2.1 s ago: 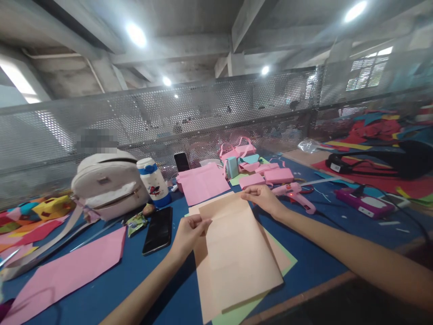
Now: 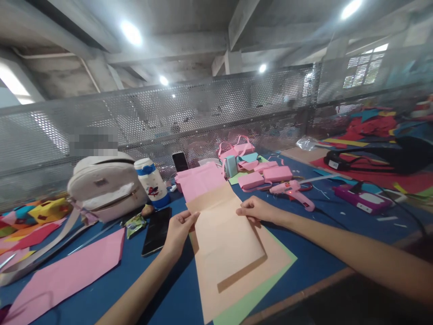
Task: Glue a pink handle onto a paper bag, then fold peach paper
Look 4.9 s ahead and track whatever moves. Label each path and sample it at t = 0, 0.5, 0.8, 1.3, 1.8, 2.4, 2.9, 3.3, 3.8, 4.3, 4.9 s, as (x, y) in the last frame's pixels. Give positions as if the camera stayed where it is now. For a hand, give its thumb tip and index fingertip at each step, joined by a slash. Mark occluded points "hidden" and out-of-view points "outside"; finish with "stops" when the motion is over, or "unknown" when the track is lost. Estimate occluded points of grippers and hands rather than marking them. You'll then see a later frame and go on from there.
creased peach paper sheet: (225, 234) (223, 227) (220, 224) (214, 218) (211, 212) (209, 213) (226, 233) (230, 239) (232, 247) (234, 251) (235, 254)
left hand: (204, 211)/(202, 219) (197, 209)/(195, 220) (195, 209)/(195, 216) (190, 207)/(192, 210) (186, 205)/(188, 205) (189, 206)/(191, 207) (206, 214)/(207, 218) (205, 216)/(207, 219) (209, 219)/(210, 224) (210, 220)/(208, 228) (202, 210)/(202, 215)
right hand: (234, 211)/(251, 219) (234, 211)/(253, 220) (234, 210)/(250, 219) (234, 211)/(249, 216) (235, 204)/(249, 214) (238, 201)/(241, 214) (235, 206)/(239, 204) (235, 208)/(243, 209) (236, 204)/(245, 204) stops

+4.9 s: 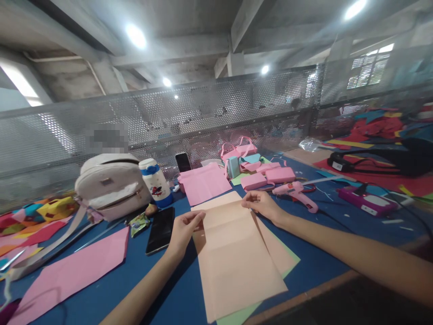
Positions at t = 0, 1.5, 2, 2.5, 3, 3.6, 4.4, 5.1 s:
creased peach paper sheet: (237, 254) (241, 260) (242, 261) (243, 261) (239, 262) (236, 250) (230, 245) (231, 232)
left hand: (205, 210)/(205, 215) (203, 210)/(205, 214) (209, 215)/(209, 217) (209, 215)/(209, 217) (213, 216)/(211, 219) (224, 218)/(221, 209) (221, 222)/(218, 233) (203, 215)/(203, 222)
right hand: (239, 204)/(244, 204) (238, 214)/(238, 206) (237, 215)/(238, 207) (236, 215)/(238, 208) (239, 216)/(235, 211) (222, 214)/(225, 216) (227, 207)/(233, 210) (242, 191)/(249, 197)

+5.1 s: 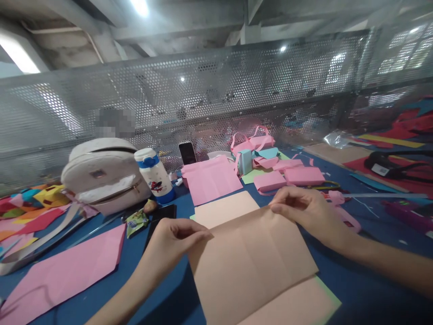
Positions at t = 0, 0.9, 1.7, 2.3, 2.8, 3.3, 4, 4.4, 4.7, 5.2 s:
creased peach paper sheet: (252, 265) (255, 267) (254, 274) (255, 271) (253, 272) (251, 272) (253, 275) (253, 275) (254, 278) (254, 274)
left hand: (211, 233)/(211, 239) (206, 241)/(207, 246) (204, 249)/(211, 246) (226, 267)/(246, 256) outside/(244, 315) outside/(258, 308) unknown
right hand: (269, 205)/(276, 212) (270, 206)/(277, 212) (255, 220)/(257, 224) (249, 233)/(238, 231) (251, 234)/(237, 232) stops

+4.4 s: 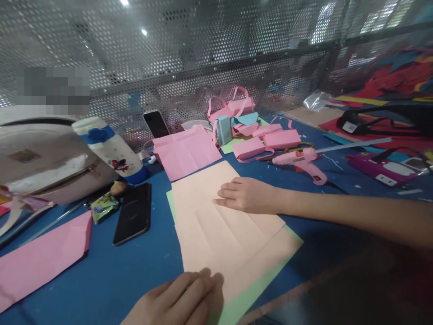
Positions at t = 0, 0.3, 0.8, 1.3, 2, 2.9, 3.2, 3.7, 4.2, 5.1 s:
creased peach paper sheet: (229, 237) (229, 239) (229, 236) (229, 236) (231, 238) (228, 232) (230, 231) (217, 221) (216, 224) (213, 229)
right hand: (228, 202)/(216, 202) (228, 202)/(216, 201) (228, 200)/(216, 200) (228, 200)/(216, 201) (229, 202)/(215, 202) (244, 217)/(231, 192) (242, 220)/(233, 188) (249, 234)/(229, 228) (266, 237)/(248, 233) (272, 226)/(253, 227)

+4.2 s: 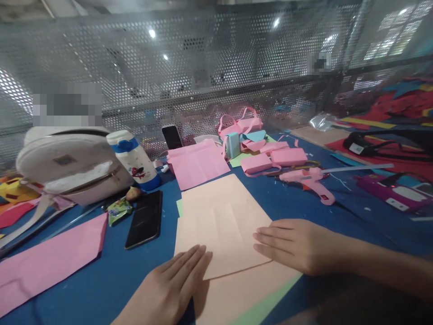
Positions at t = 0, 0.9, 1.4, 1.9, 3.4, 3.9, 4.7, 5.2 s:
creased peach paper sheet: (225, 235) (222, 239) (221, 239) (219, 224) (217, 223) (218, 221) stops
left hand: (188, 279)/(211, 258) (178, 299)/(204, 269) (200, 301)/(209, 274) (203, 258)/(208, 260) (196, 234)/(193, 249) (194, 241)/(190, 249) (201, 245)/(221, 240) (198, 240)/(208, 243)
right hand: (274, 251)/(256, 247) (280, 241)/(261, 241) (265, 249)/(254, 250) (256, 230)/(260, 236) (251, 230)/(246, 236) (248, 227)/(245, 233) (243, 226)/(244, 231) (242, 227)/(245, 233)

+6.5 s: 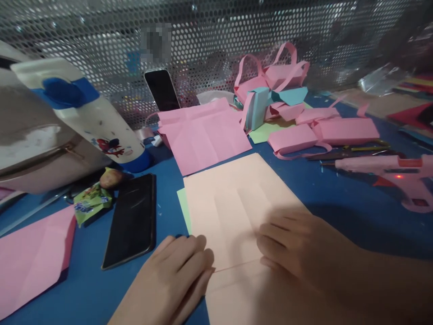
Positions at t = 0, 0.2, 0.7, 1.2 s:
left hand: (206, 266)/(214, 268) (206, 262)/(214, 268) (210, 274)/(220, 258) (224, 300)/(245, 272)
right hand: (263, 255)/(267, 257) (262, 248)/(268, 256) stops

